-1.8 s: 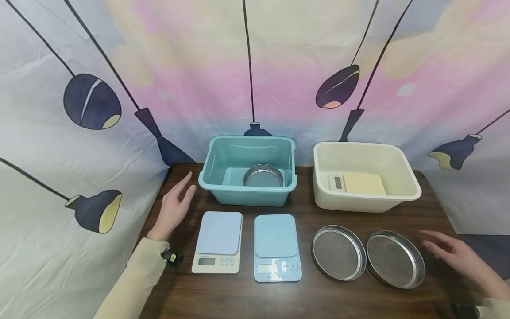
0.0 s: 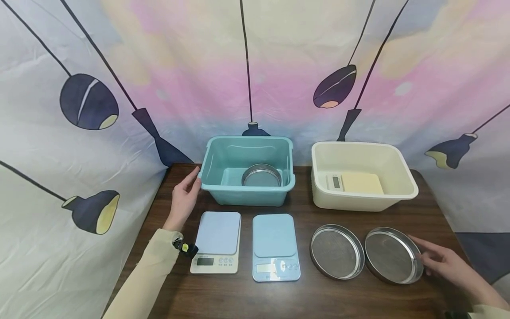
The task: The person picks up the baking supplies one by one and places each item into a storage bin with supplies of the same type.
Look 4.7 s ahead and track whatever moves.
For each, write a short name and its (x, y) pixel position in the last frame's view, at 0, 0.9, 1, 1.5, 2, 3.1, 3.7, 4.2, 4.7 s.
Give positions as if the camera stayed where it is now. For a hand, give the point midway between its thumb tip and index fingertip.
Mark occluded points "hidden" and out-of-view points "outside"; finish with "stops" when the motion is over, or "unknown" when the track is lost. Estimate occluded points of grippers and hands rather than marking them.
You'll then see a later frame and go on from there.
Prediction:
round metal sieve: (394, 256) (396, 247) (393, 244) (383, 239) (372, 230) (352, 213) (341, 203) (323, 191) (308, 180)
right hand: (406, 248) (409, 236) (407, 234) (396, 226) (385, 216) (363, 196) (350, 185) (333, 172) (318, 160)

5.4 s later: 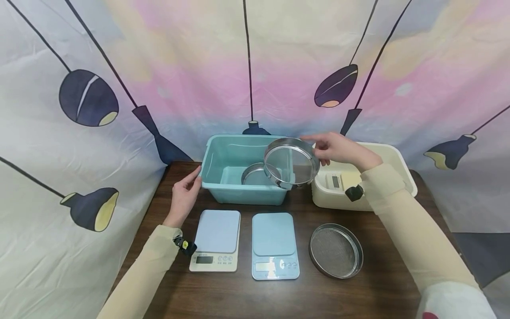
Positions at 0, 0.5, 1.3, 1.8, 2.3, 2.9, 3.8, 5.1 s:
round metal sieve: (292, 164) (279, 158) (259, 157) (259, 162) (260, 166) (259, 168) (262, 173) (262, 173)
right hand: (301, 144) (288, 140) (269, 142) (266, 147) (265, 152) (262, 155) (264, 152) (288, 163)

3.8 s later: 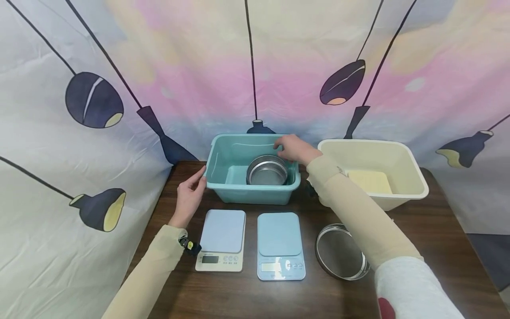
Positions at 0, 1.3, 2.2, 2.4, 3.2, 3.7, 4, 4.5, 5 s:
right hand: (269, 151) (293, 162) (324, 190) (330, 198) (356, 224) (360, 233) (357, 237) stops

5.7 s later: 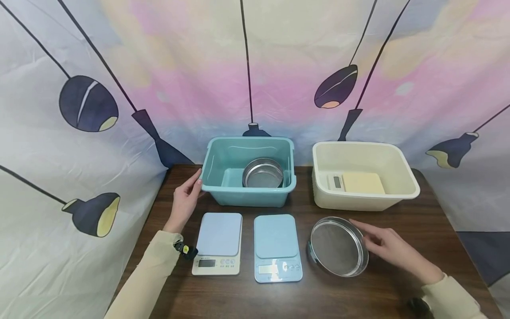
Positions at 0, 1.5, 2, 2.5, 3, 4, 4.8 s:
round metal sieve: (338, 246) (311, 201) (300, 183) (289, 170) (275, 163) (264, 166) (259, 169)
right hand: (351, 232) (326, 182) (314, 165) (303, 153) (289, 146) (272, 149) (268, 153)

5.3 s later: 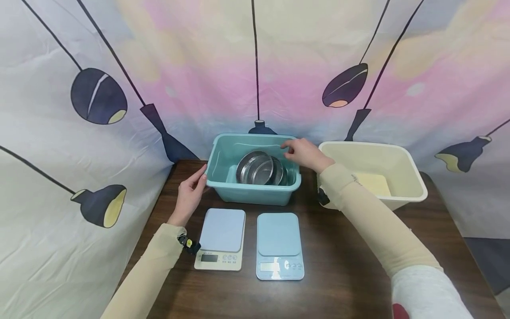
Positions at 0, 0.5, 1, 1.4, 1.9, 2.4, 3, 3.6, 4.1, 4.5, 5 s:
left hand: (199, 171) (199, 171) (199, 170) (198, 171) (198, 171) (199, 173) (198, 174) (204, 192) (244, 214) (257, 229) (259, 234)
right hand: (276, 152) (283, 152) (302, 155) (322, 157) (355, 163) (398, 175) (415, 183) stops

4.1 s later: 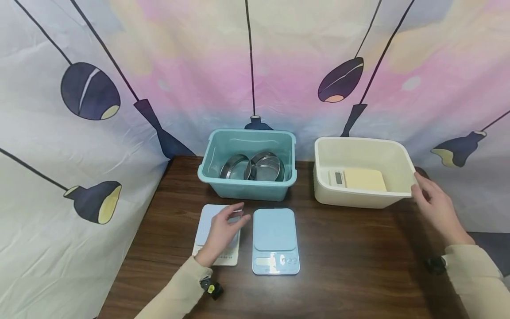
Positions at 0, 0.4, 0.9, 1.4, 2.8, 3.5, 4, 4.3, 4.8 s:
light blue digital kitchen scale: (276, 241) (276, 241) (276, 242) (280, 240) (287, 237) (288, 238) (292, 240) (295, 241) (304, 235)
left hand: (240, 211) (253, 225) (255, 230) (259, 236) (264, 240) (261, 245) (265, 246) (266, 244) (271, 236)

